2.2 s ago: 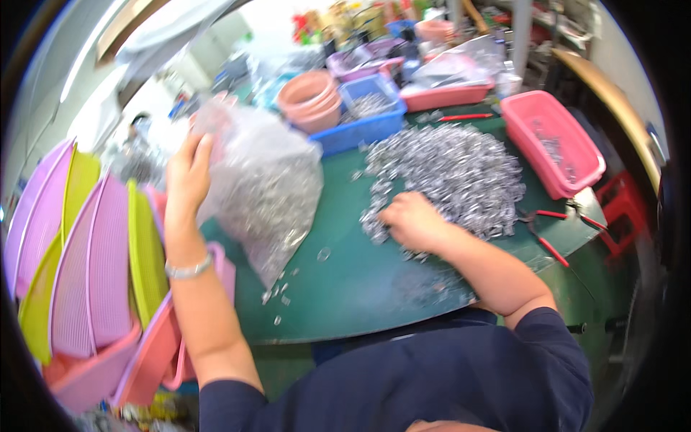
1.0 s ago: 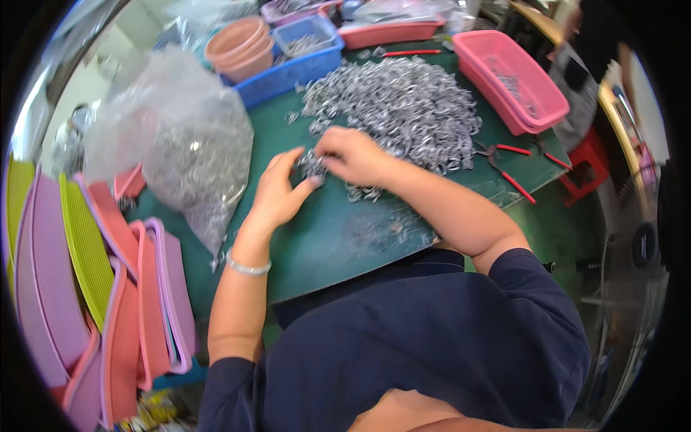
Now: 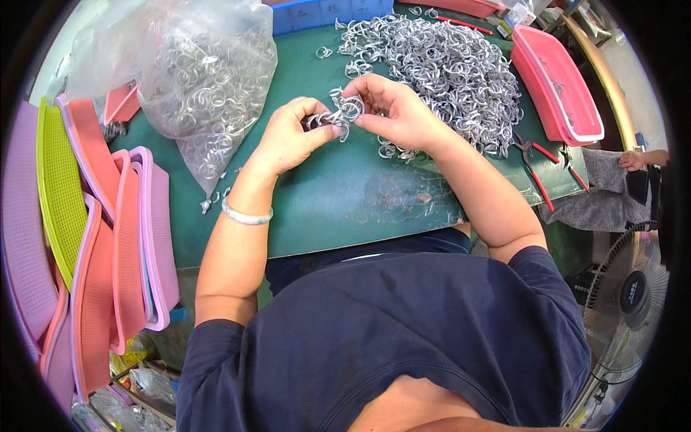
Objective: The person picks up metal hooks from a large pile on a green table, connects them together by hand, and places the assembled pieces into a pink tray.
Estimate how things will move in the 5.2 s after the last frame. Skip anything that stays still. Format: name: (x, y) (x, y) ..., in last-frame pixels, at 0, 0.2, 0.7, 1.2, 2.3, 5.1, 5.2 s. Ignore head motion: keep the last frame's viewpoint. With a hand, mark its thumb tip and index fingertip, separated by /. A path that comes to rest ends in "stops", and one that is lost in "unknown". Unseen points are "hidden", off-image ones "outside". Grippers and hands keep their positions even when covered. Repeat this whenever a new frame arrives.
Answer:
tangled bunch of silver rings: (341, 112) (338, 107) (328, 98) (331, 111) (340, 128) (329, 124) (329, 124)
left hand: (331, 132)/(328, 122) (330, 118)/(332, 106) (314, 105)/(326, 88) (331, 124)/(326, 99) (326, 118)/(324, 120) (307, 107)/(309, 108) (306, 106)/(308, 107)
right hand: (356, 121)/(347, 100) (358, 113)/(345, 96) (373, 95)/(361, 80) (374, 91)/(371, 88) (408, 53)/(396, 41) unknown

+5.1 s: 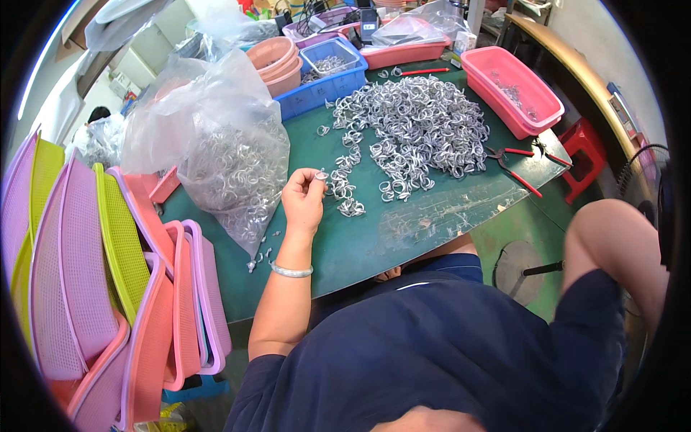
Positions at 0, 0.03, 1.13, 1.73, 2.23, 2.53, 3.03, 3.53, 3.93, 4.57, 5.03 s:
tangled bunch of silver rings: (341, 186) (341, 186) (347, 171) (348, 174) (321, 182) (349, 193) (349, 182) (345, 182) stops
left hand: (321, 175)/(323, 176) (320, 174)/(322, 175) (349, 182)/(343, 161) (345, 183)/(344, 164) (322, 179)/(324, 163) (351, 201)/(343, 188) (351, 194)/(343, 182) (342, 187)/(343, 176) (334, 176)/(342, 183) (331, 174)/(344, 184) (333, 176)/(344, 178)
right hand: (602, 103)/(596, 80) (579, 103)/(572, 80) (358, 179)/(349, 158) (358, 182)/(350, 152) (362, 215)/(358, 201) (363, 184)/(361, 181) (360, 170)/(351, 163) (360, 179)/(355, 160) (366, 177)/(360, 169) (362, 187)/(347, 164) (363, 186)/(347, 163)

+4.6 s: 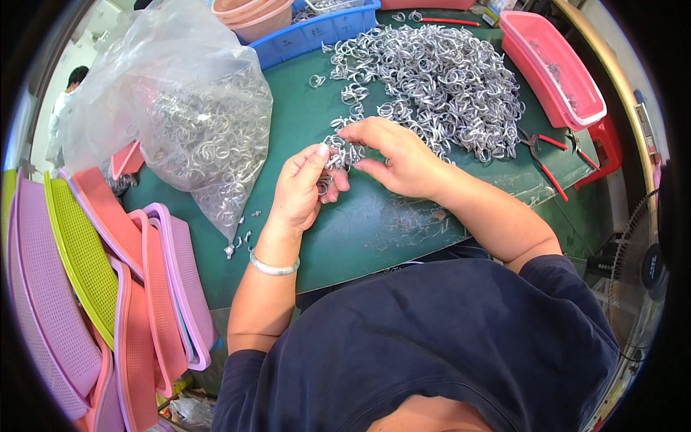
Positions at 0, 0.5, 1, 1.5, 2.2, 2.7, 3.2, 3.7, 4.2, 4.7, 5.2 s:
tangled bunch of silver rings: (340, 154) (341, 158) (339, 152) (340, 153) (347, 155) (347, 150) (355, 183) (377, 220) stops
tangled bunch of silver rings: hidden hidden hidden hidden hidden hidden (335, 155) (339, 154) (347, 175) stops
small bunch of silver rings: hidden hidden hidden hidden hidden hidden hidden hidden (356, 112) (337, 139) (338, 143)
left hand: (322, 145)/(340, 157) (326, 146)/(341, 149) (344, 160)/(338, 134) (348, 164)/(342, 137) (352, 164)/(346, 144) (340, 165)/(334, 182) (314, 159)/(306, 160) (332, 166)/(328, 153) (349, 164)/(342, 148) (345, 159)/(337, 154) (334, 155)/(331, 150)
right hand: (363, 162)/(345, 133) (364, 162)/(345, 131) (364, 154)/(341, 125) (362, 158)/(340, 131) (366, 142)/(349, 126) (370, 150)/(351, 136) (371, 194)/(371, 188) (364, 140)/(347, 121) (358, 110)/(342, 94) (349, 125)/(331, 105) (352, 138)/(333, 102)

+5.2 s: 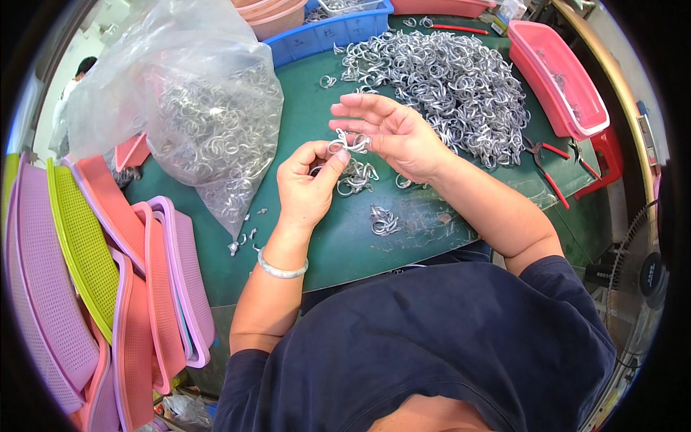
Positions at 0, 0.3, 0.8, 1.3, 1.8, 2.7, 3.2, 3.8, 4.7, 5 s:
small bunch of silver rings: (349, 144) (344, 143) (341, 141) (344, 140) (346, 138) (314, 166) (338, 143) (339, 143) (320, 161) (304, 159)
left hand: (344, 155)/(341, 151) (339, 153)/(337, 147) (326, 146)/(339, 152) (327, 146)/(339, 155) (324, 145)/(338, 155) (316, 146)/(320, 136) (333, 148)/(337, 145) (332, 148)/(338, 136) (300, 138)/(316, 138) (294, 140)/(303, 132)
right hand: (363, 139)/(345, 103) (359, 144)/(345, 125) (360, 139)/(346, 120) (361, 136)/(348, 123) (363, 135)/(348, 119) (365, 136)/(352, 129) (358, 145)/(344, 129) (355, 141)/(345, 132) (349, 155)/(332, 118) (373, 177)/(345, 156)

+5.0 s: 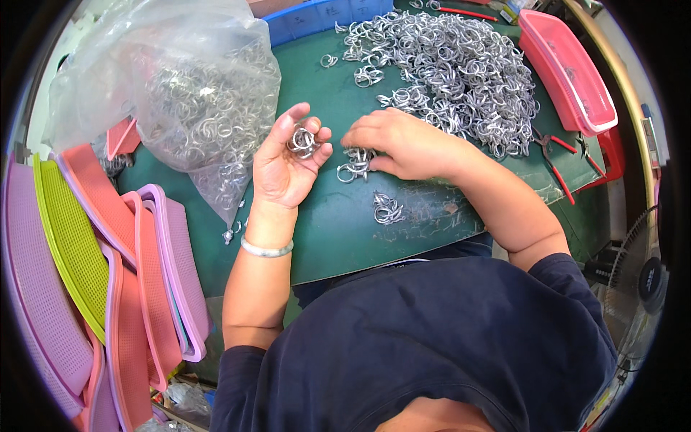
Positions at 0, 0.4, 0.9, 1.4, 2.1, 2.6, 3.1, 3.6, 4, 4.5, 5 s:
clear plastic bag of metal rings: (189, 97) (189, 97) (189, 97) (194, 84) (189, 92) stops
tangled bunch of silver rings: (356, 164) (362, 155) (360, 126) (369, 110) (358, 114) (354, 118) (355, 124) (361, 127) (363, 122) (357, 125) (356, 128)
small bunch of silver rings: (303, 141) (194, 73) hidden hidden hidden hidden hidden hidden hidden hidden hidden
left hand: (293, 121)/(303, 112) (315, 127)/(315, 115) unknown
right hand: (377, 161)/(347, 139) (385, 154)/(358, 136) (369, 151)/(365, 121) (374, 130)/(367, 112) (375, 111)/(357, 92) (376, 107)/(362, 101) (374, 117)/(363, 104) (374, 124)/(367, 115) (375, 117)/(371, 109) (374, 123)/(367, 111) (369, 126)/(360, 111)

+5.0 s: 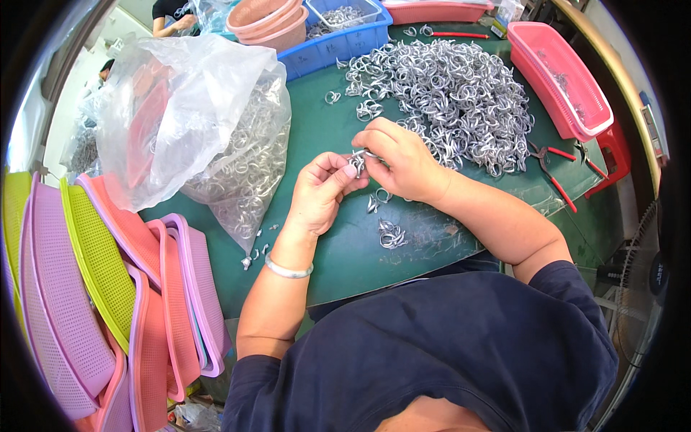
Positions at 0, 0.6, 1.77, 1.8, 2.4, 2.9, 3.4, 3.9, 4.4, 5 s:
left hand: (352, 167)/(351, 170) (347, 165)/(344, 165) (342, 167)/(344, 148) (343, 167)/(345, 147) (339, 163)/(337, 146) (348, 169)/(348, 152) (353, 169)/(349, 169) (348, 171)/(350, 153) (351, 166)/(352, 157) (357, 169)/(360, 159)
right hand: (371, 158)/(362, 145) (371, 168)/(365, 155) (369, 161)/(359, 151) (369, 161)/(359, 152) (366, 180)/(348, 139) (371, 160)/(358, 141) (370, 157)/(366, 151) (369, 162)/(368, 150) (367, 171)/(356, 141) (368, 166)/(360, 142)

